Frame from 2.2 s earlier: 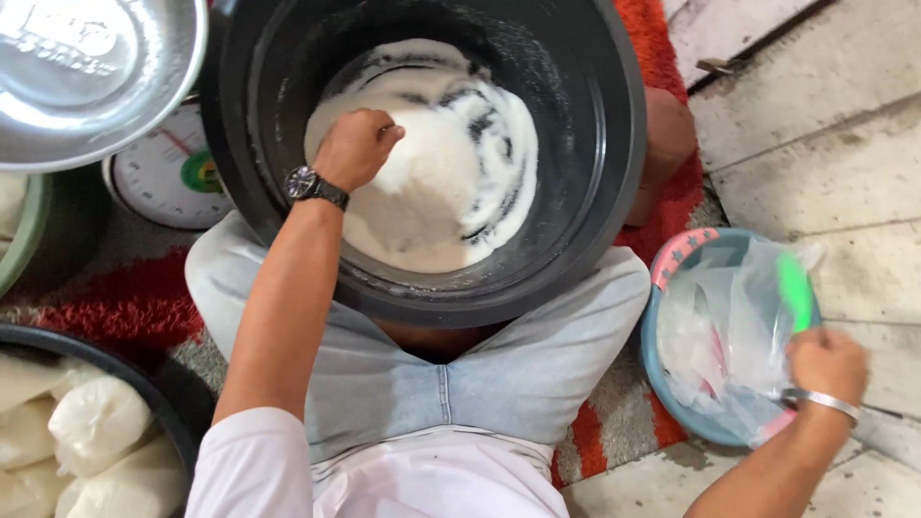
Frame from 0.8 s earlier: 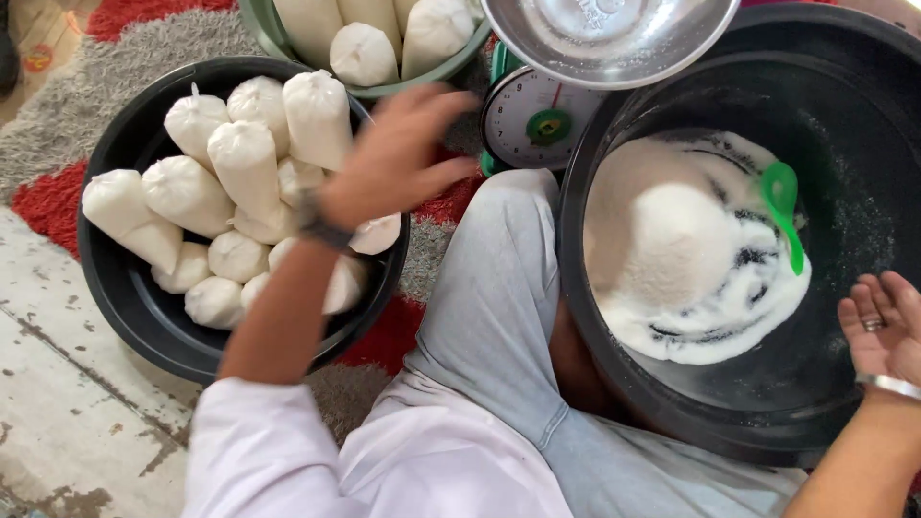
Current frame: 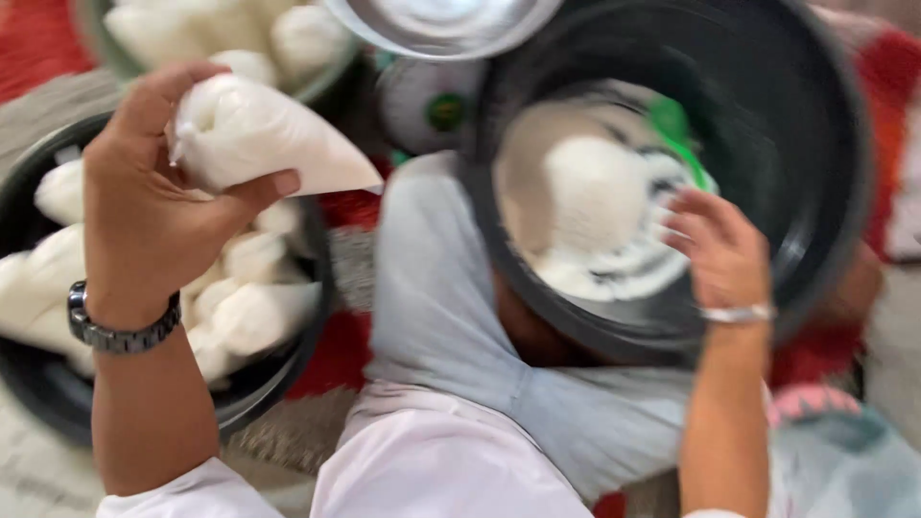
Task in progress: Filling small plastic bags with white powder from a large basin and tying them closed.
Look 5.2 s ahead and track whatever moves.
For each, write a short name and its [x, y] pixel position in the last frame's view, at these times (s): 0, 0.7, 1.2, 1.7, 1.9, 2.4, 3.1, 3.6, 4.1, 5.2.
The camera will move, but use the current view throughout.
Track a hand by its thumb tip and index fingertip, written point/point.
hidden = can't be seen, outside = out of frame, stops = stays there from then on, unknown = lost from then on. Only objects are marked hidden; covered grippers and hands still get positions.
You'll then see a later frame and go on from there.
small plastic powder bag: [266, 140] [658, 216] [641, 217] [630, 218] stops
left hand: [295, 185]/[236, 83] [661, 211]/[690, 189] [650, 203]/[670, 194] [654, 186]/[659, 188] [653, 196]/[659, 198] [649, 192]/[646, 192] [631, 194]/[638, 193] [632, 183]/[635, 181] [640, 190]/[643, 189] [629, 204]/[645, 202]
right hand: [689, 224]/[687, 195] [617, 233]/[668, 204] [613, 234]/[658, 203] [610, 242]/[649, 203] [612, 242]/[650, 205] [609, 245]/[643, 209] stops

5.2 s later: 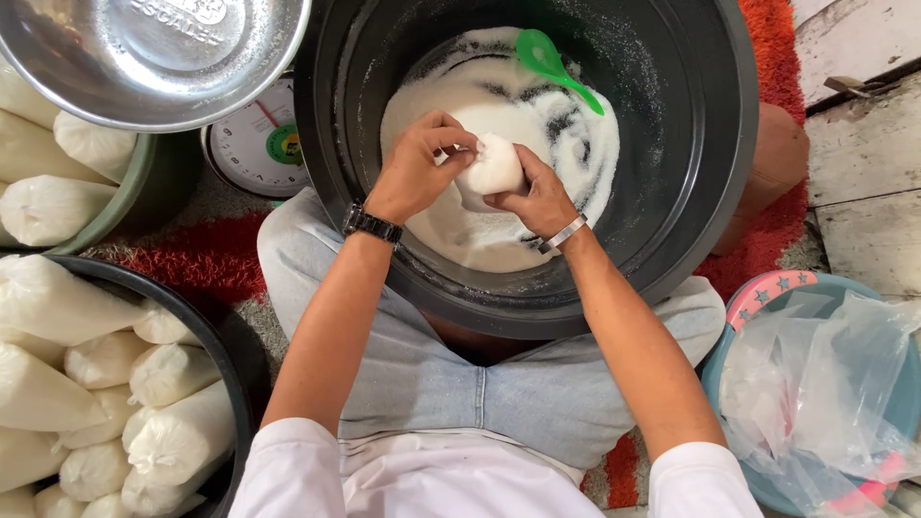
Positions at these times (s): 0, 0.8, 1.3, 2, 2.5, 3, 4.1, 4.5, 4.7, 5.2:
small plastic powder bag: [491, 168] [483, 168] [487, 176] [493, 173] [489, 164] [492, 171] [562, 112] [575, 74] [583, 75] [596, 79]
left hand: [464, 159]/[477, 152] [470, 151]/[472, 149] [478, 158]/[488, 153] [482, 155]/[489, 156] [493, 172]/[503, 115] [496, 148]/[494, 140] [604, 59]/[611, 49] [500, 39]/[502, 20] [485, 62]/[488, 51] [493, 63]/[493, 56]
right hand: [477, 204]/[487, 155] [507, 153]/[502, 150] [515, 149]/[503, 149] [519, 152]/[508, 141] [518, 149]/[511, 145] [530, 146]/[527, 141] [624, 110]/[562, 122] [628, 82]/[622, 77] [644, 65]/[653, 57] [659, 63]/[674, 61]

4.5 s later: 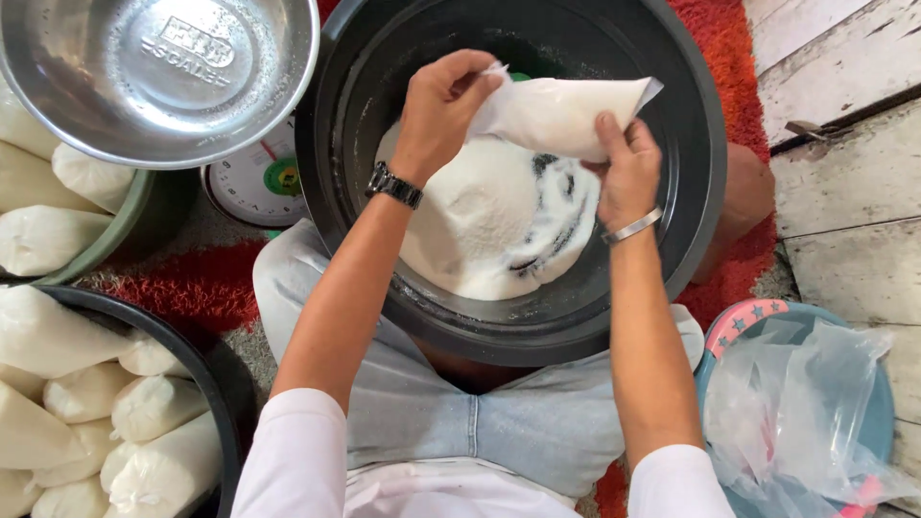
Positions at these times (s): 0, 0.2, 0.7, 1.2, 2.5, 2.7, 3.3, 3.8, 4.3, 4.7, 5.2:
small plastic powder bag: [561, 115] [563, 116] [560, 124] [566, 128] [579, 131] [580, 131] [581, 130] [578, 129] [582, 126] [571, 128] [532, 138]
left hand: [498, 84]/[499, 69] [483, 103]/[486, 94] [490, 104]/[490, 98] [492, 103]/[491, 99] [497, 109]/[496, 104] [498, 111]/[496, 106] [499, 114]/[496, 109] [499, 114]/[496, 109] [495, 116]/[493, 112] [489, 120]/[485, 119] [470, 131]/[464, 138]
right hand: [607, 122]/[602, 118] [620, 109]/[627, 102] [633, 107]/[645, 106] [639, 107]/[650, 107] [665, 104]/[665, 105] [666, 104]/[668, 103] [673, 105]/[672, 103] [676, 103]/[678, 101] [666, 100]/[678, 104] [659, 90]/[663, 89] [599, 99]/[605, 95]

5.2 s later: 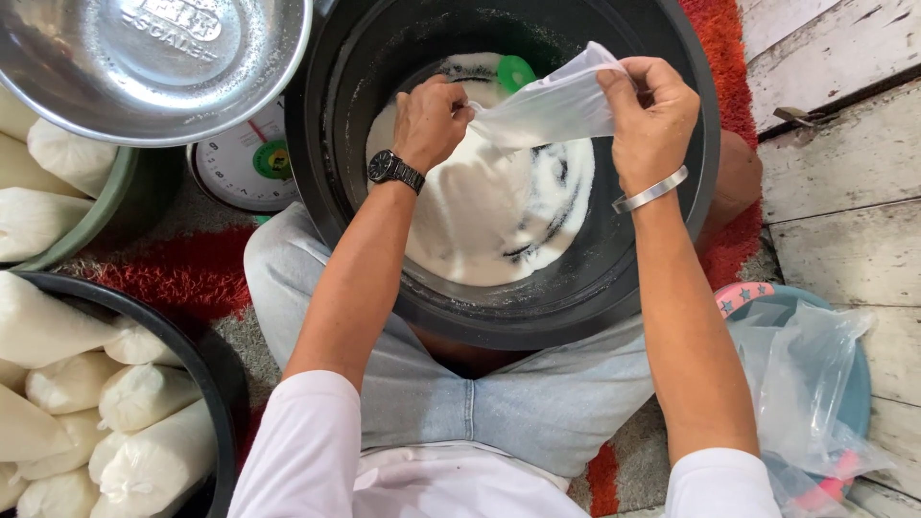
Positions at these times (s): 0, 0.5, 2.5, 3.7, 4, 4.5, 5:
small plastic powder bag: [548, 107] [526, 114] hidden [766, 369] stops
small plastic powder bag: [37, 318] [37, 318] outside [498, 145] [494, 146] [495, 151] [485, 154]
left hand: [465, 110]/[459, 117] [457, 117]/[450, 124] [25, 305]/outside [482, 119]/[488, 119] [478, 115]/[479, 113] [474, 135]/[481, 130] [475, 137]/[481, 134]
right hand: [604, 74]/[610, 71] [568, 90]/[563, 69] [705, 184]/[702, 175] [465, 190]/[502, 122] [467, 190]/[497, 121] [475, 188]/[500, 124] [489, 162]/[500, 121]

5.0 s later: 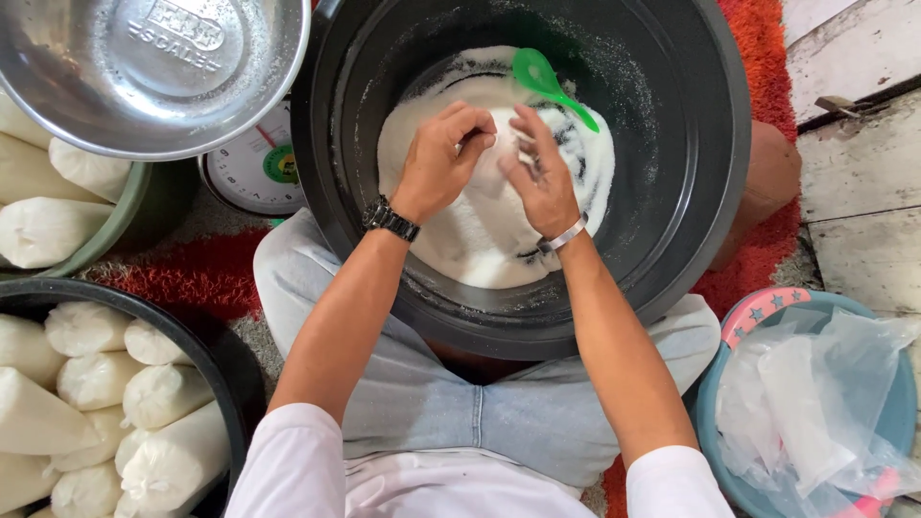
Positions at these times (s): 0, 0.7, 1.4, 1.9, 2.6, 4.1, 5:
small plastic powder bag: [497, 155] [498, 172] [498, 175] [493, 175] [491, 177] [497, 169] [507, 170]
left hand: [485, 137]/[492, 135] [498, 146]/[503, 150] [497, 155]/[500, 153] [496, 150]/[498, 147] [492, 152]/[501, 143] [483, 149]/[482, 148] [494, 156]/[504, 151]
right hand: [502, 162]/[515, 118] [512, 153]/[507, 144] [516, 156]/[512, 152] [511, 158]/[509, 149] [500, 155]/[501, 154] [525, 147]/[523, 149] [538, 140]/[530, 135]

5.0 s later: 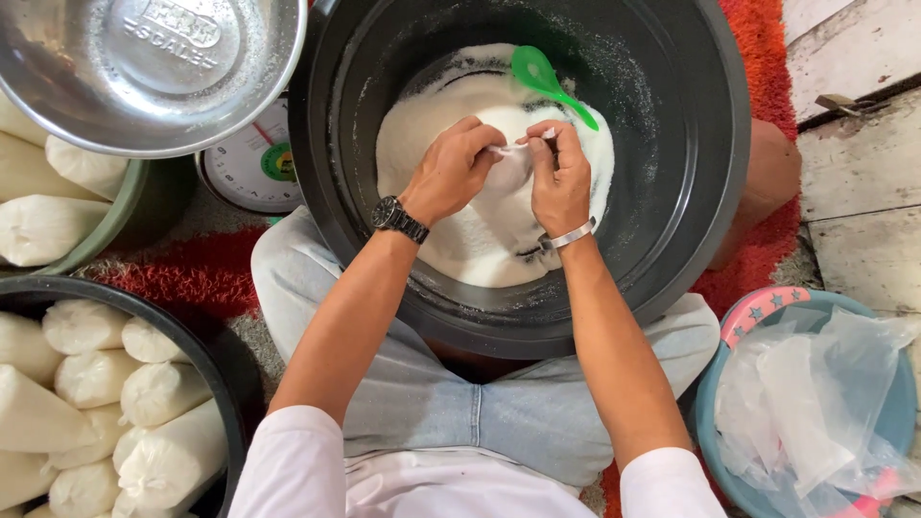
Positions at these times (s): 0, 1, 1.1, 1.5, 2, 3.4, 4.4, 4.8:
small plastic powder bag: [507, 167] [491, 161] [495, 163] [502, 160] [511, 166] [561, 134] [574, 128] [573, 129]
left hand: [494, 153]/[504, 148] [476, 129]/[481, 124] [487, 147]/[493, 107] [489, 138]/[493, 134] [500, 156]/[514, 132] [565, 74]/[574, 64] [495, 108]/[503, 101] [500, 110]/[505, 102]
right hand: [537, 137]/[529, 132] [526, 145]/[526, 140] [526, 148]/[527, 142] [546, 137]/[553, 131] [534, 143]/[541, 144] [598, 170]/[586, 158] [623, 117]/[635, 107] [639, 117]/[645, 109]

